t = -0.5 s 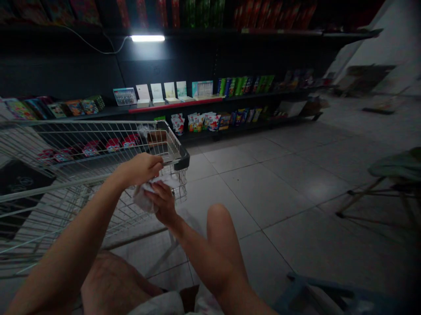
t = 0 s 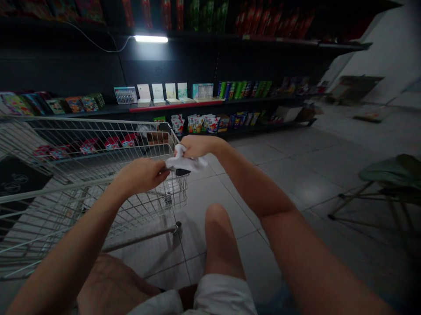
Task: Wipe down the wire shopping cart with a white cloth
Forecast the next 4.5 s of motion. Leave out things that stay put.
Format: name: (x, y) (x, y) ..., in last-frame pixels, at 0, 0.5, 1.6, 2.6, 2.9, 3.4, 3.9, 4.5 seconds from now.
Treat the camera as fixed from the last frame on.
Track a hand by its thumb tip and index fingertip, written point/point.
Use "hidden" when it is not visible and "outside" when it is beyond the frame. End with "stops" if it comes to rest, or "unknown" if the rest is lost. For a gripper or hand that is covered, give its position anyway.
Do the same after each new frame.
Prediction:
wire shopping cart: (82, 179) (77, 182) (92, 170) (88, 173) (83, 169) (87, 169) (94, 167) (92, 170)
white cloth: (184, 161) (168, 169) (181, 157) (149, 196) (160, 207) (165, 181) (169, 159) (174, 135)
left hand: (168, 172)/(161, 174) (162, 179)/(153, 183) (171, 169)/(158, 172) (168, 166)/(155, 175) (166, 166)/(155, 174) (165, 167)/(153, 173) (167, 171)/(155, 177) (165, 185)/(153, 190)
right hand: (185, 158)/(180, 162) (167, 160)/(169, 160) (187, 165)/(182, 156) (152, 204)/(145, 202) (162, 216)/(157, 218) (167, 183)/(164, 176) unknown

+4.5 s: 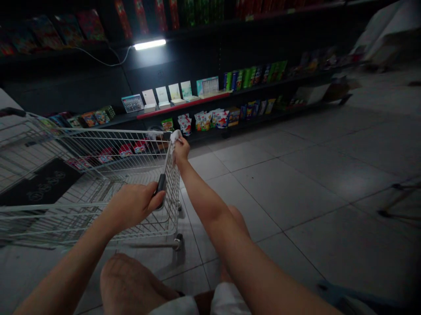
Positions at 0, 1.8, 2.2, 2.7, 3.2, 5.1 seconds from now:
wire shopping cart: (89, 184) (94, 186) (89, 185) (83, 187) (81, 190) (127, 160)
white cloth: (175, 137) (182, 207) (150, 169) (155, 181) (168, 157) (181, 166)
left hand: (163, 192)/(153, 198) (167, 212)/(151, 207) (164, 214)/(150, 208) (161, 227)/(148, 224) (163, 228)/(151, 226) (154, 181)/(140, 193)
right hand: (174, 139)/(172, 136) (181, 208)/(181, 205) (159, 175)/(156, 171) (155, 180)/(159, 178) (169, 156)/(171, 158) (173, 171)/(174, 172)

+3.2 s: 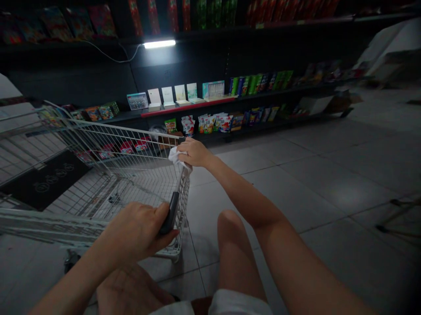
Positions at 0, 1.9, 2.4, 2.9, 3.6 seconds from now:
wire shopping cart: (95, 184) (139, 157) (150, 159) (156, 157) (163, 154)
white cloth: (177, 157) (190, 167) (200, 168) (191, 198) (194, 177)
left hand: (174, 227)/(161, 225) (164, 180)/(149, 191) (175, 186)/(171, 184) unknown
right hand: (179, 156)/(179, 158) (181, 172)/(183, 172) (201, 171)/(199, 165) (192, 204)/(189, 200) (193, 193)/(188, 183)

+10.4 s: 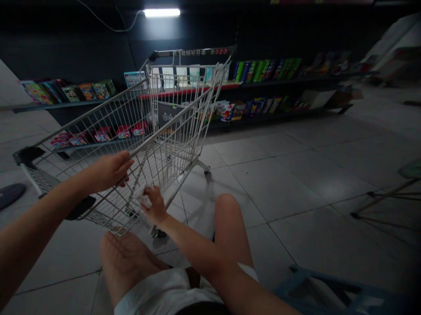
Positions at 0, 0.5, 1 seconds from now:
white cloth: (144, 197) (140, 214) (130, 196)
left hand: (137, 166)/(126, 168) (134, 165)/(125, 169) (128, 172)/(125, 171)
right hand: (141, 206)/(142, 194) (141, 225)/(140, 215) (127, 199)/(126, 195)

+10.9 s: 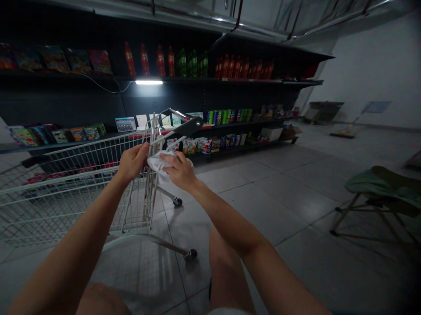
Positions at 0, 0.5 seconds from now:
white cloth: (163, 164) (194, 118)
left hand: (147, 145)/(147, 159) (139, 149)/(140, 163)
right hand: (168, 163)/(163, 166) (188, 110)/(182, 117)

